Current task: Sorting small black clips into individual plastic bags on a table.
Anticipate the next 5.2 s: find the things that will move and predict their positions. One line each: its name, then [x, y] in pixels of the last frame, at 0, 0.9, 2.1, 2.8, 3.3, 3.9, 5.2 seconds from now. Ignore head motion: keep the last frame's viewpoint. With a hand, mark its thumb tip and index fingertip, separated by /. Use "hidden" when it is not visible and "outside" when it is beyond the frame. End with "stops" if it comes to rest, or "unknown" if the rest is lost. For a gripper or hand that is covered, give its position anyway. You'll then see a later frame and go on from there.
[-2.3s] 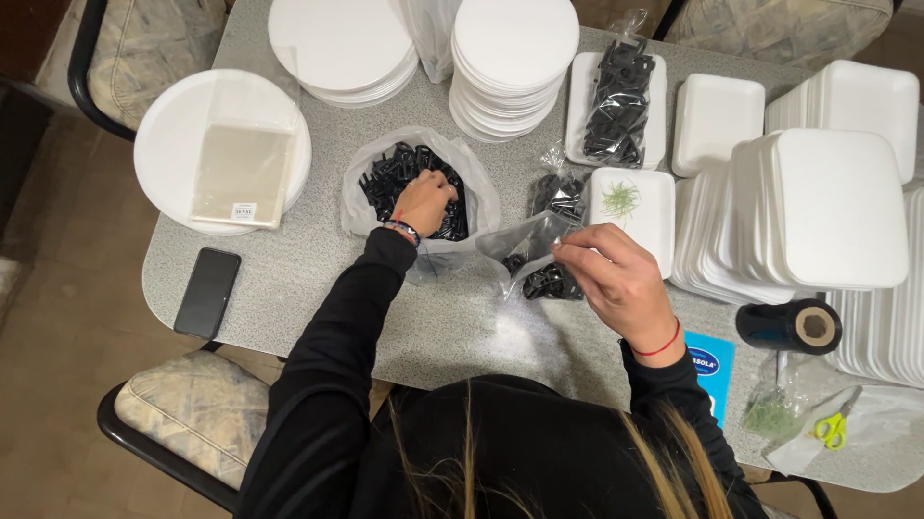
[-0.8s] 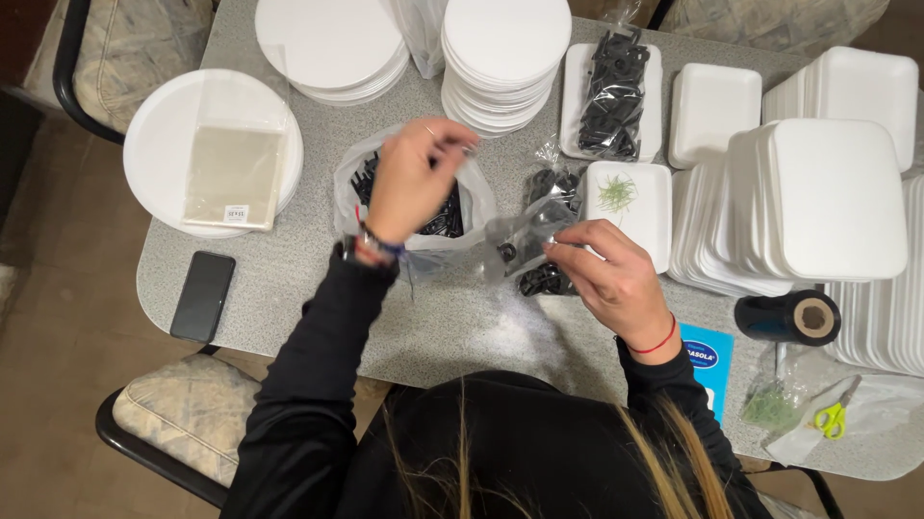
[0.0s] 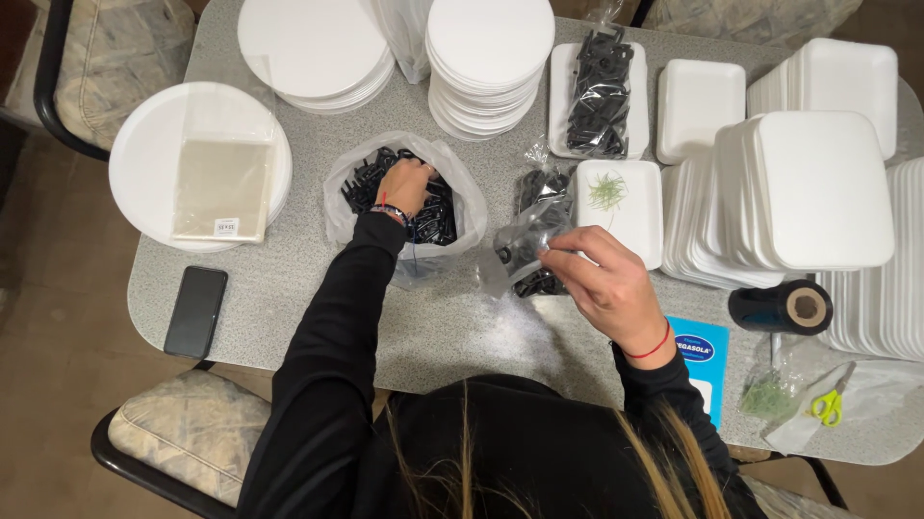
small clear plastic bag: [523, 248] [521, 269] [513, 254] [515, 250] [515, 271] [514, 263] [513, 248]
black plastic clip: hidden hidden hidden [429, 161] [539, 243] hidden hidden
left hand: [424, 195]/[431, 177] [532, 219]/[535, 200] [429, 184]/[428, 184] [413, 173]/[414, 171] [516, 241]/[511, 222] [512, 238]/[500, 217] [427, 181]/[404, 162]
right hand: [550, 266]/[543, 252] [553, 272]/[541, 261] [553, 264]/[544, 249] [550, 263]/[543, 249] [545, 278]/[558, 272] [548, 282]/[545, 272] [553, 270]/[551, 259]

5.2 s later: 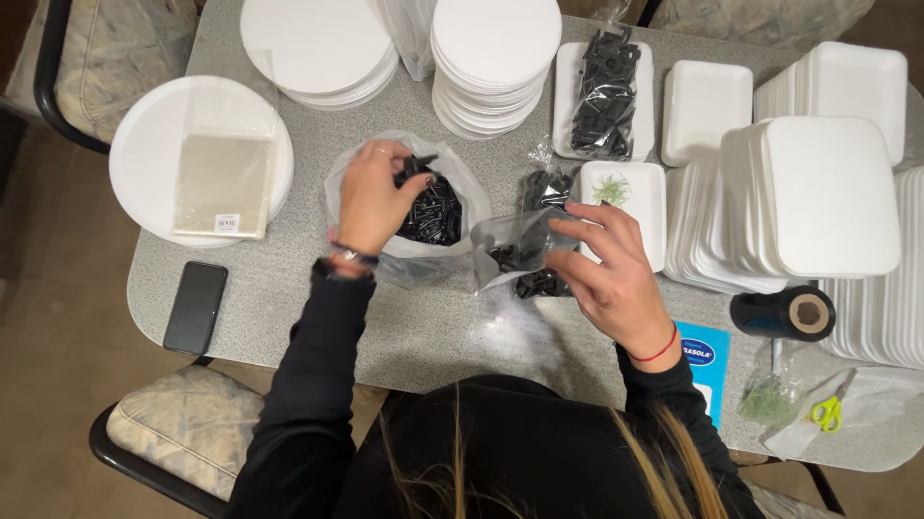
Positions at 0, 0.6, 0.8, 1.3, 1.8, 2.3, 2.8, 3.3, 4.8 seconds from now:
black plastic clip: hidden hidden hidden hidden hidden [511, 185] [527, 234] hidden hidden
left hand: [428, 180]/[406, 161] [524, 272]/[541, 231] [508, 240]/[514, 195] [436, 195]/[442, 182] [415, 183]/[418, 180] [486, 188]/[492, 177] [521, 228]/[513, 219] [406, 132]/[421, 121] [505, 231]/[517, 215]

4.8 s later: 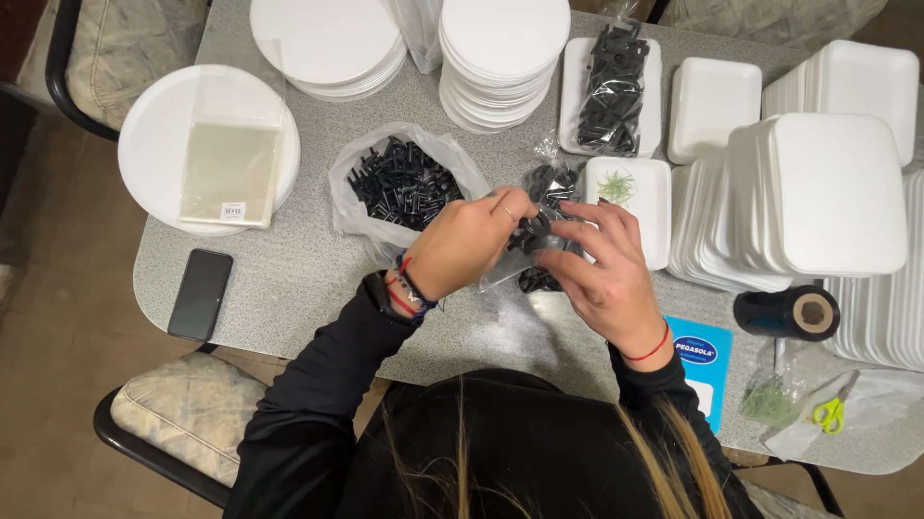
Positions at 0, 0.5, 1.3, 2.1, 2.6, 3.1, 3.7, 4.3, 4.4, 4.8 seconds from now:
black plastic clip: hidden hidden hidden hidden hidden hidden [405, 166] [454, 173] [513, 228] [526, 240]
left hand: [509, 226]/[522, 210] [499, 241]/[527, 222] [404, 193]/[398, 188] [514, 245]/[514, 235] [413, 152]/[417, 141] [406, 201]/[407, 200] [407, 179]/[408, 172] [446, 189]/[453, 182] [486, 226]/[500, 219] [505, 246]/[509, 231]

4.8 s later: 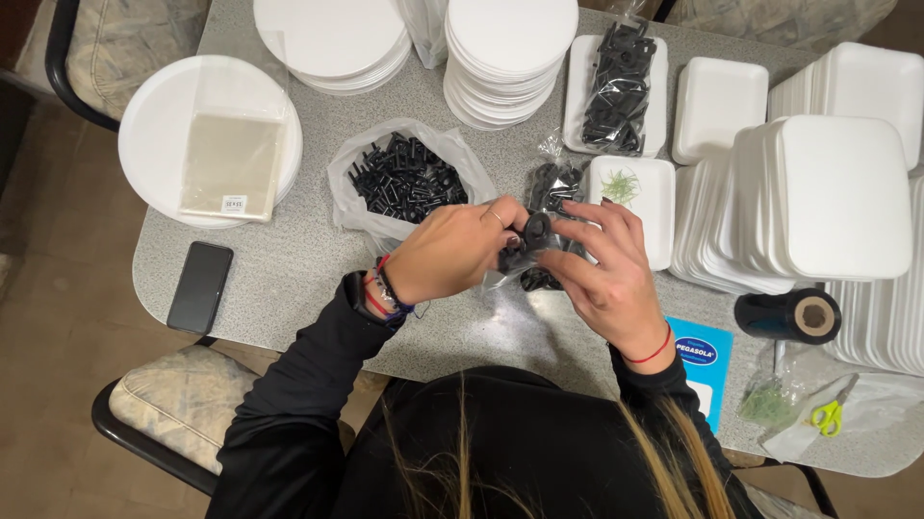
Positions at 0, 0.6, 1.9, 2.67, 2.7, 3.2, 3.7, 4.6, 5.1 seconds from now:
small clear plastic bag: [517, 258] [509, 250] [516, 262] [512, 258] [510, 255] [513, 260] [509, 262] [496, 276] [477, 274]
tangled bunch of black clips: hidden hidden hidden hidden hidden hidden hidden [412, 166] [451, 163]
left hand: [510, 239]/[514, 224] [446, 144]/[457, 142] [506, 243]/[502, 237] [479, 207]/[496, 183] [473, 199]/[494, 170] [444, 191]/[446, 181] [438, 196]/[440, 191] [385, 168]/[389, 166] [418, 164]/[420, 160]
right hand: [545, 268]/[545, 256] [546, 270]/[544, 259] [547, 273]/[547, 261] [552, 271]/[550, 259] [554, 269]/[553, 258] [553, 272]/[551, 261] [550, 280]/[550, 269] [544, 287]/[541, 273] [529, 248]/[538, 208]

